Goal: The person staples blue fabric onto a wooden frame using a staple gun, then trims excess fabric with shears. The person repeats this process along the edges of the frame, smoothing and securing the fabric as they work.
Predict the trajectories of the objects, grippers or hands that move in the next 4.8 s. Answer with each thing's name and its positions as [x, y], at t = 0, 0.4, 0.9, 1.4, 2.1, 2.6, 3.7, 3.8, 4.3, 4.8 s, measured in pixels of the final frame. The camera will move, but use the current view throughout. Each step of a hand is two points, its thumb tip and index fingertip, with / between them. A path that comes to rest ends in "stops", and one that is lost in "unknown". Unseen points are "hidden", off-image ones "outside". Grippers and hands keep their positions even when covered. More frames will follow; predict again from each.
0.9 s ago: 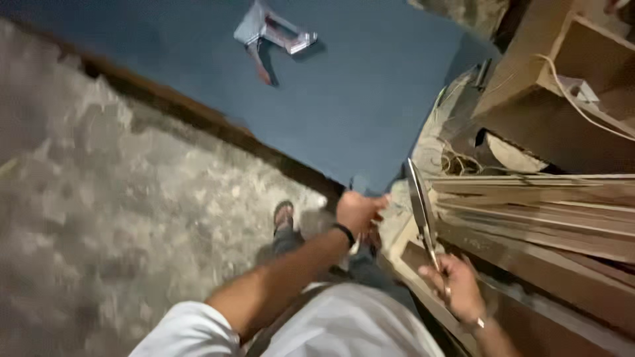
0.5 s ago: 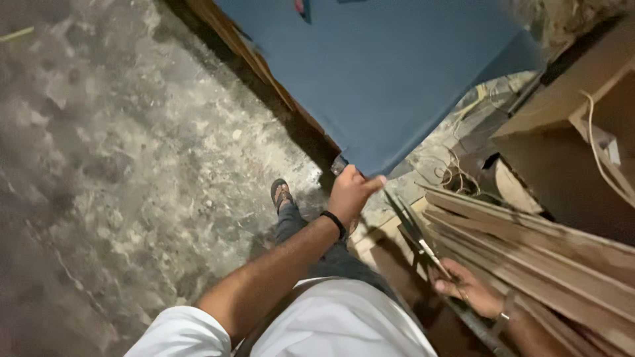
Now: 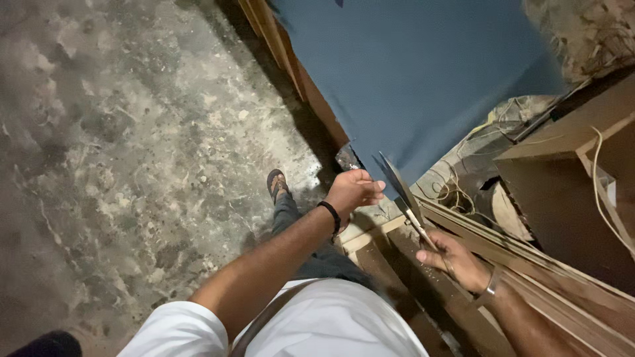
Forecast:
large metal shears with brass handles: [414, 218] [412, 210] [402, 195] [402, 193] [395, 67] [408, 46] [410, 22] stops
small blue fabric strip with cream backing: hidden hidden [373, 167] [369, 173] [313, 62] outside outside stops
left hand: [383, 184]/[374, 186] [382, 185]/[377, 184] [381, 185]/[373, 187] [379, 198]/[379, 192] [315, 61]/[316, 58] outside [359, 117]/[362, 111] [352, 123]/[359, 112] [355, 123]/[356, 117] [380, 148]/[417, 142]
right hand: [421, 256]/[420, 246] [415, 246]/[430, 253] [408, 230]/[418, 238] [410, 232]/[427, 240] [383, 88]/[397, 109] [383, 58]/[392, 72] [388, 166]/[396, 154] [382, 167]/[395, 153] [382, 166]/[384, 160] [387, 170]/[390, 169]

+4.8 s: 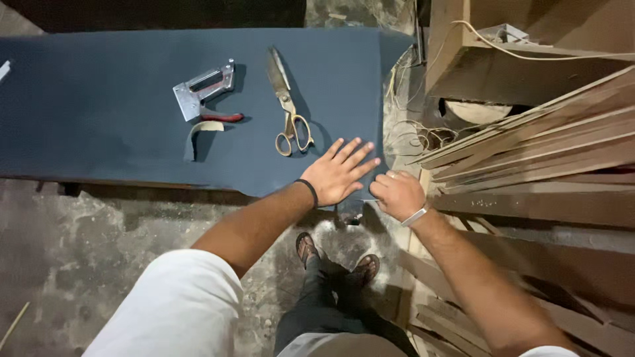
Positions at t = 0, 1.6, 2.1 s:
silver staple gun with red handle: [204, 94] [296, 100] [345, 222]
left hand: [358, 189]/[375, 162] [331, 157]/[350, 143] [350, 195]/[377, 171]
right hand: [378, 196]/[380, 194] [270, 120]/[286, 91] [362, 234]/[354, 215]

